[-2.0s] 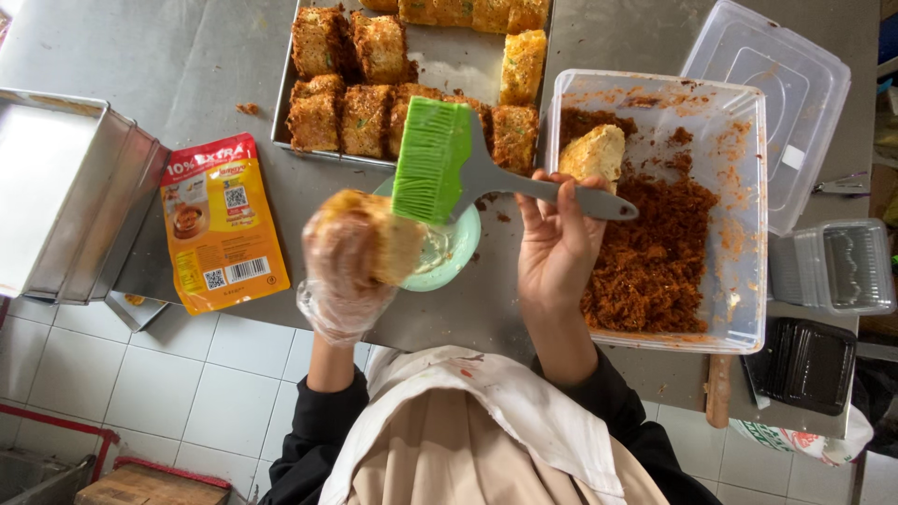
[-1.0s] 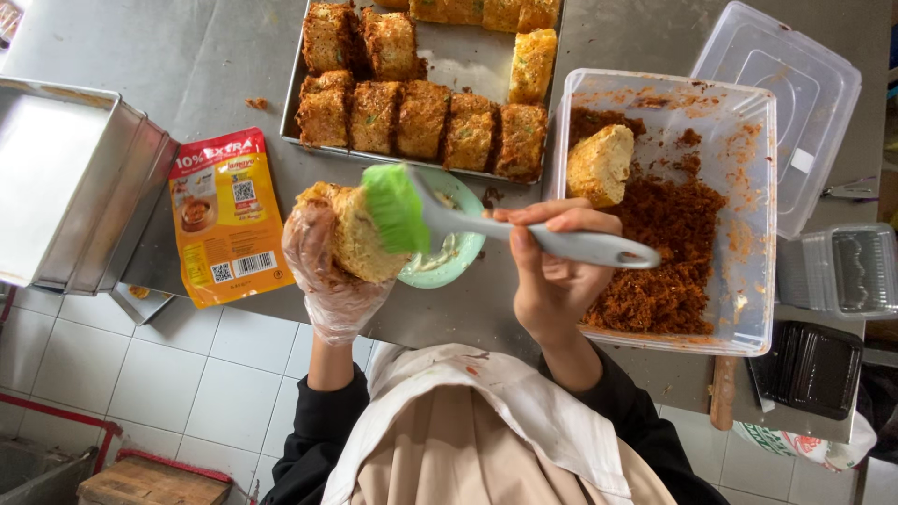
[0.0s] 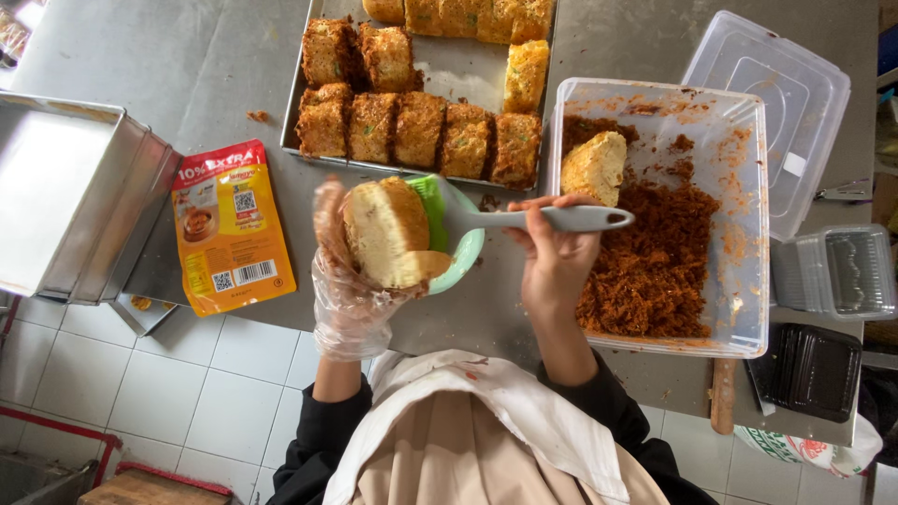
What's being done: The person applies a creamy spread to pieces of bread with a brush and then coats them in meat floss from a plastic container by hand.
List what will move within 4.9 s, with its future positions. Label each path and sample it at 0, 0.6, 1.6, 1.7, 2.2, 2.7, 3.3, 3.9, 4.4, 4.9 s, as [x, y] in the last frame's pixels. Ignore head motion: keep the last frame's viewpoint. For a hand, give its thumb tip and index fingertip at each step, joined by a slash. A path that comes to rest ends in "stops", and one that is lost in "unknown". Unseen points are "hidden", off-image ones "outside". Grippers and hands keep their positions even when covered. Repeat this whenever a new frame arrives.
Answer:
green silicone brush with grey handle: [494, 219] [427, 217] [464, 243] [456, 237] [458, 211] [475, 253] [461, 267] [530, 219] [536, 243] [789, 300]
rolled bread slice: [390, 234] [308, 255] [349, 229] [330, 233] [318, 248] [348, 231] [345, 235] [359, 257] [371, 242] [592, 247]
left hand: [431, 287]/[332, 192] [277, 284]/[274, 245] [356, 263]/[316, 168] [334, 273]/[297, 177] [314, 283]/[275, 195] [346, 257]/[320, 176] [323, 280]/[330, 179] [288, 283]/[362, 211] [364, 258]/[372, 208] [601, 303]/[611, 179]
right hand: [529, 209]/[547, 197] [429, 209]/[436, 206] [511, 233]/[532, 220] [494, 225]/[511, 214] [460, 202]/[468, 199] [513, 252]/[535, 242] [502, 261]/[524, 250] [572, 217]/[589, 207] [574, 252]/[603, 247] [854, 339]/[896, 363]

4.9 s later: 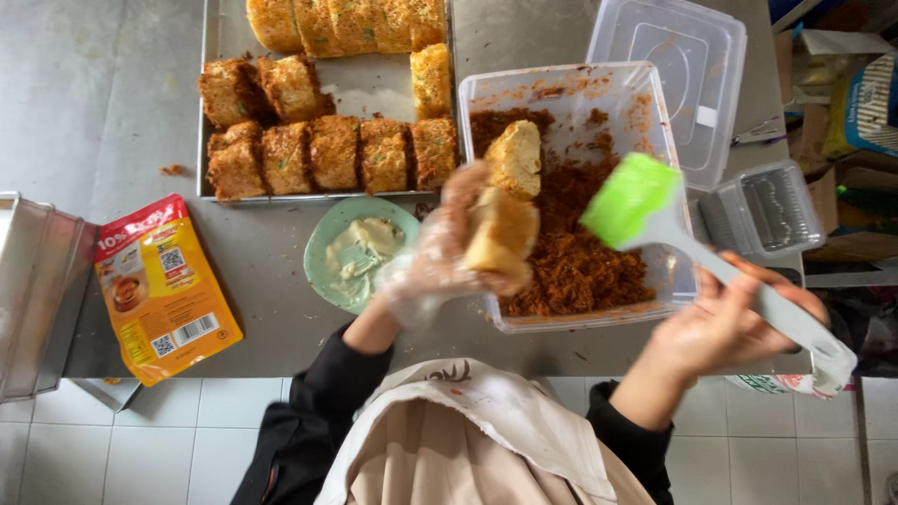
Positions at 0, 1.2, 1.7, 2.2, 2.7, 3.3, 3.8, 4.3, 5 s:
green silicone brush with grey handle: [690, 247] [755, 304] [739, 285] [723, 272] [346, 230] [358, 257] [374, 260] [354, 246] [378, 261]
rolled bread slice: [498, 238] [519, 262] stops
rolled bread slice: [431, 80] [431, 80] [448, 79] [362, 10] [189, 268] [274, 268] [282, 265] [227, 294] [295, 255]
left hand: [509, 294]/[492, 173] [421, 101]/[426, 37] [438, 112]/[459, 28] [386, 41]/outside [176, 319]/[162, 247] [312, 285]/[213, 258] [313, 275]/[226, 256] [267, 297]/[150, 303] [339, 276]/[243, 251]
right hand: [749, 272]/[788, 286] [804, 341]/[841, 358] [782, 316]/[802, 319] [773, 293]/[797, 307] [348, 238]/[346, 232] [395, 235]/[407, 223] [409, 242]/[429, 228] [350, 229]/[355, 230] [410, 251]/[433, 240]

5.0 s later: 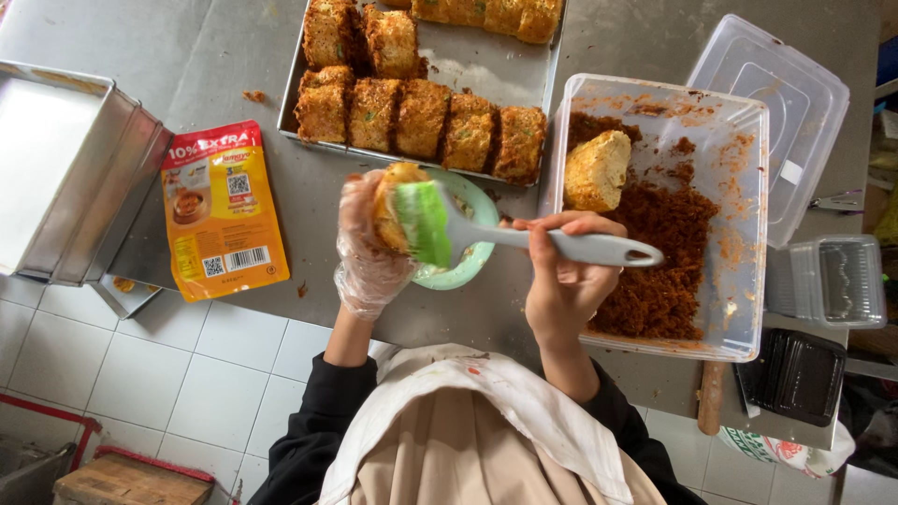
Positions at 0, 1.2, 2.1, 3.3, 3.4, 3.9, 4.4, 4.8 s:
green silicone brush with grey handle: [502, 236] [539, 259] [526, 259] [454, 224] [438, 232] [545, 229] [530, 238] [532, 241]
rolled bread slice: [398, 208] [405, 214] [418, 222] [344, 214] [347, 215] [367, 193] [405, 186] [407, 195]
left hand: [438, 240]/[374, 188] [414, 237]/[388, 178] [441, 251]/[402, 205] [358, 254]/[324, 186] [354, 251]/[320, 184] [351, 221]/[333, 154] [416, 221]/[360, 139] [410, 242]/[366, 139]
right hand: [539, 234]/[566, 229] [567, 259]/[594, 256] [538, 264]/[563, 266] [456, 213]/[462, 212] [437, 220]/[442, 216] [578, 241]/[608, 240] [576, 249]/[605, 246] [559, 258]/[585, 260]

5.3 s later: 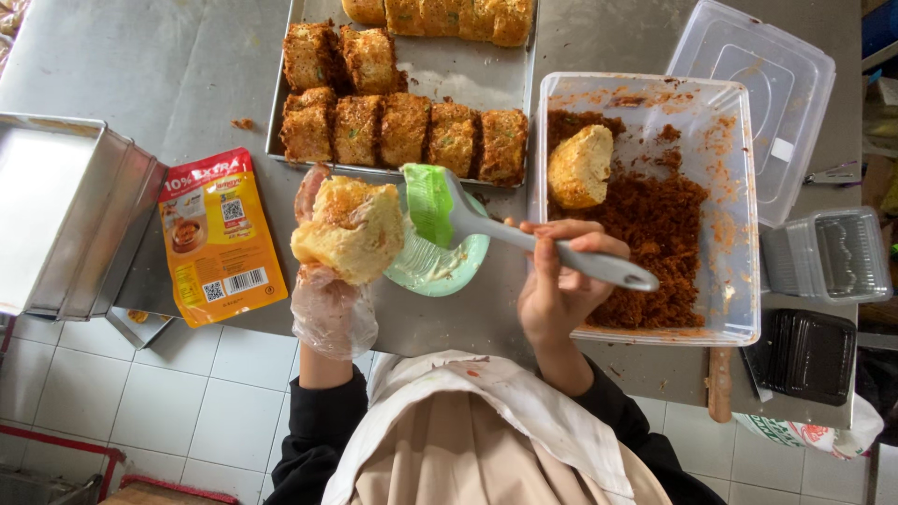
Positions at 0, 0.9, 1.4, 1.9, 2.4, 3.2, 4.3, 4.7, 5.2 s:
green silicone brush with grey handle: [505, 233] [476, 272] [708, 261] outside [873, 369] [810, 335] [429, 226] [462, 241] [482, 243]
rolled bread slice: [349, 229] [340, 211] [499, 235] [644, 302] [639, 290] stops
rolled bread slice: [477, 18] [477, 18] [477, 18] [477, 18] [493, 14] [463, 36] [342, 229] [367, 215] [392, 226]
left hand: [334, 272]/[317, 182] [326, 243]/[324, 194] [499, 284]/[485, 169] [626, 328]/[698, 267] [529, 86]/outside [516, 74]/outside [376, 262]/[298, 209] [400, 242]/[332, 186] [409, 251]/[360, 203]
right hand: [539, 241]/[563, 240] [499, 282]/[524, 278] [768, 283]/[795, 292] outside outside [874, 371]/[897, 384] [430, 219]/[432, 221] [503, 238]/[524, 232] [530, 239]/[562, 232]

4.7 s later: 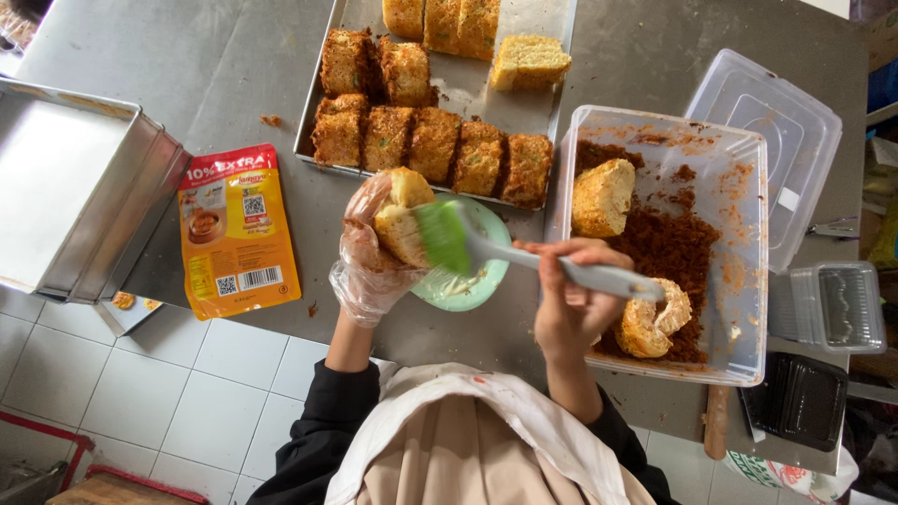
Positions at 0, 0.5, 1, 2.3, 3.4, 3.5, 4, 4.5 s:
green silicone brush with grey handle: [512, 255] [534, 260] [457, 233] [505, 260] [535, 246] [536, 248] [455, 228] [446, 227]
rolled bread slice: [401, 217] [423, 231] [353, 230] [391, 228] [441, 242] [433, 241] [337, 314] [346, 270]
left hand: [443, 249]/[388, 187] [444, 258]/[408, 206] [401, 240]/[323, 261] [422, 266]/[373, 210] [478, 294]/[365, 203] [468, 304]/[354, 192] [343, 337]/[299, 305] [350, 290]/[302, 256]
right hand: [553, 257]/[576, 254] [584, 261]/[616, 258] [466, 231]/[470, 228] [549, 259]/[563, 256] [576, 239]/[590, 232] [570, 242]/[585, 236] [450, 230]/[456, 231] [451, 207]/[459, 200]

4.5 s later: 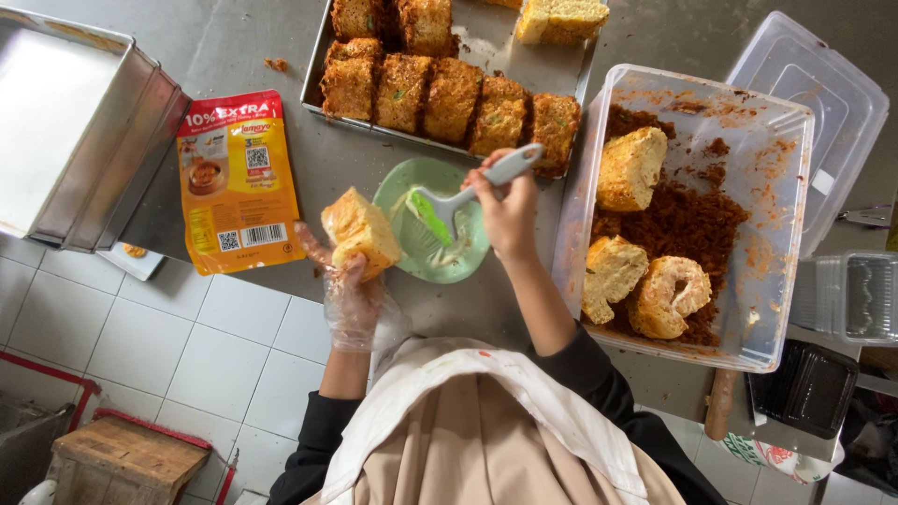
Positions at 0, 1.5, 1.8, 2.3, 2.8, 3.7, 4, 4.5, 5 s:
green silicone brush with grey handle: [467, 195] [536, 249] [603, 237] [670, 286] [892, 407] outside [892, 433] outside [892, 414]
rolled bread slice: [361, 234] [427, 194] [438, 232] [498, 251] [713, 235] [687, 228] stops
rolled bread end slice: [561, 20] [561, 20] [561, 20] [561, 20] [561, 20] [561, 20] [584, 51] [596, 68] [630, 23]
left hand: [364, 255]/[316, 217] [421, 222]/[384, 133] [400, 252]/[422, 144] [494, 279]/[496, 164] [756, 304]/[762, 168] [708, 76]/outside [692, 59]/[640, 17] [618, 98]/[619, 34] [571, 39]/outside
right hand: [474, 174]/[484, 167] [601, 253]/[622, 246] [648, 258]/[678, 263] [710, 308]/[741, 318] outside outside outside outside outside

